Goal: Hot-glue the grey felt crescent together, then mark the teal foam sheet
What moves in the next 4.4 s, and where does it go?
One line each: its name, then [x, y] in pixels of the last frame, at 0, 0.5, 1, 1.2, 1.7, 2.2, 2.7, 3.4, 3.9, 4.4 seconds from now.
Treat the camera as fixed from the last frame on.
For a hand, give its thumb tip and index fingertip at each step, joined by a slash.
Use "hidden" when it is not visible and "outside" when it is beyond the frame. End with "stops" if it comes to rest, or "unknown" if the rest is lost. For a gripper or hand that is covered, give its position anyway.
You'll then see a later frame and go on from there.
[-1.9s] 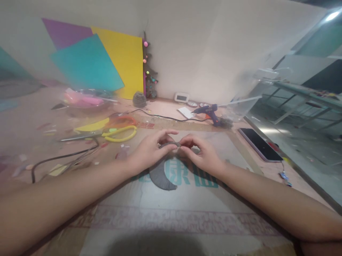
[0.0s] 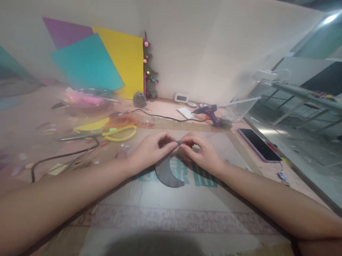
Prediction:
right hand: [181, 146]/[181, 146] [181, 145]/[180, 144] [180, 148]/[179, 145] [185, 142]/[181, 147] [182, 145]/[182, 150] [183, 146]/[183, 152] [187, 138]/[182, 139] [190, 139]/[188, 137] [194, 144]/[189, 145] [195, 146]/[191, 147]

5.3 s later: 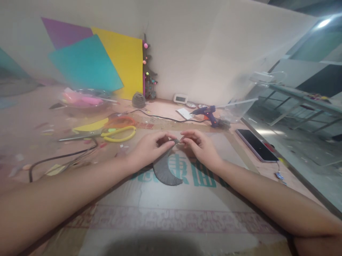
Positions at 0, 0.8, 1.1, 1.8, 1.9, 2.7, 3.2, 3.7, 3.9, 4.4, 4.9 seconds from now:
grey felt crescent: [161, 169] [161, 170] [161, 171] [158, 171] [159, 171] [159, 170] [160, 170] [162, 165] [160, 167] [156, 162] [155, 161]
blue hot glue gun: [207, 111] [207, 111] [207, 111] [207, 111] [207, 111] [207, 111] [208, 112] [228, 102] [224, 104] [203, 128] [199, 136]
left hand: [174, 142]/[176, 140] [174, 144]/[181, 135] [174, 144]/[182, 141] [173, 143]/[176, 144] [173, 143]/[175, 144] [174, 144]/[174, 144] [175, 145]/[176, 144] [172, 140]/[171, 141] [171, 140]/[170, 138] [169, 138]/[169, 140] [166, 135]/[166, 137]
right hand: [185, 139]/[181, 136] [183, 141]/[178, 144] [182, 142]/[177, 144] [180, 150]/[179, 153] [178, 152]/[177, 153] [224, 119]/[229, 127] [209, 123]/[210, 115] [217, 109]/[218, 113] [210, 114]/[208, 112] [198, 131]/[194, 138] [193, 141]/[198, 144]

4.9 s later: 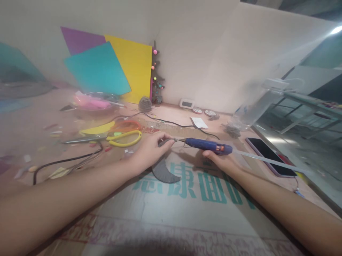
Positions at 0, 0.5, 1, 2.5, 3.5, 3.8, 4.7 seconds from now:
blue hot glue gun: [208, 146] [208, 147] [207, 147] [207, 147] [233, 111] [215, 111] [205, 113]
right hand: [200, 150]/[205, 153] [199, 151]/[207, 154] [197, 151]/[207, 154] [199, 151]/[206, 154] [226, 119]/[222, 126] [213, 118]/[215, 120] [206, 120]/[210, 122]

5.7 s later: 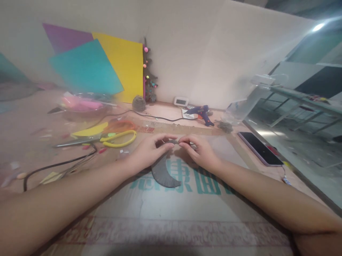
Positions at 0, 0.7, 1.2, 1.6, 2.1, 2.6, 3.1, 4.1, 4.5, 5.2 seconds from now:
grey felt crescent: [159, 172] [159, 170] [159, 171] [159, 172] [159, 172] [158, 179] [157, 185] [162, 177] stops
left hand: [173, 144]/[177, 139] [171, 142]/[173, 140] [172, 143]/[174, 138] [173, 143]/[174, 139] [172, 143]/[174, 142] [174, 151]/[176, 151] [176, 157]/[178, 158] [176, 149]/[174, 149] stops
right hand: [180, 144]/[178, 145] [181, 146]/[181, 148] [181, 149]/[181, 148] [181, 144]/[179, 144] [181, 146]/[179, 148] [182, 153]/[178, 155] [183, 150]/[176, 151] [188, 146]/[188, 149] [181, 146]/[178, 147] [181, 147]/[178, 150]

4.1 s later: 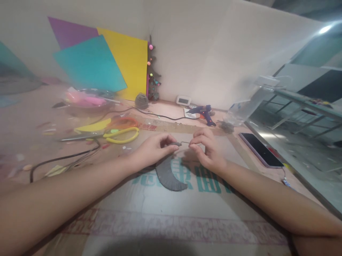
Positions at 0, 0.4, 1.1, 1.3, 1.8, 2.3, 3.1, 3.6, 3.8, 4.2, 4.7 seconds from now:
left hand: [178, 147]/[176, 147] [177, 146]/[176, 147] [177, 149]/[176, 149] [178, 149]/[177, 149] [178, 150]/[176, 151] [177, 145]/[176, 145] [176, 145]/[175, 144] [175, 144]/[179, 138] [177, 146]/[182, 142] stops
right hand: [190, 144]/[190, 147] [183, 144]/[180, 146] [183, 146]/[180, 149] [181, 147]/[180, 148] [181, 147]/[180, 149] [196, 133]/[192, 131] [183, 144]/[182, 147] [181, 146]/[178, 146] [181, 146]/[179, 148] [180, 149]/[177, 149] [181, 146]/[180, 149]

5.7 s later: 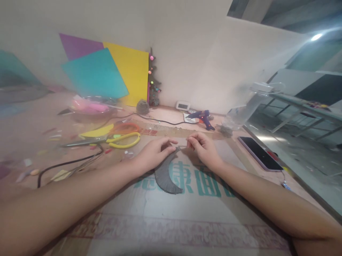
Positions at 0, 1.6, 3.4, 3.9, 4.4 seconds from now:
grey felt crescent: [162, 177] [166, 177] [152, 163] [152, 164] [155, 153]
yellow-handled scissors: [108, 140] hidden [206, 147] [206, 148] [206, 142]
left hand: [175, 148]/[178, 144] [175, 153]/[178, 147] [169, 132]/[169, 119] [170, 132]/[169, 119] [171, 127]/[171, 112]

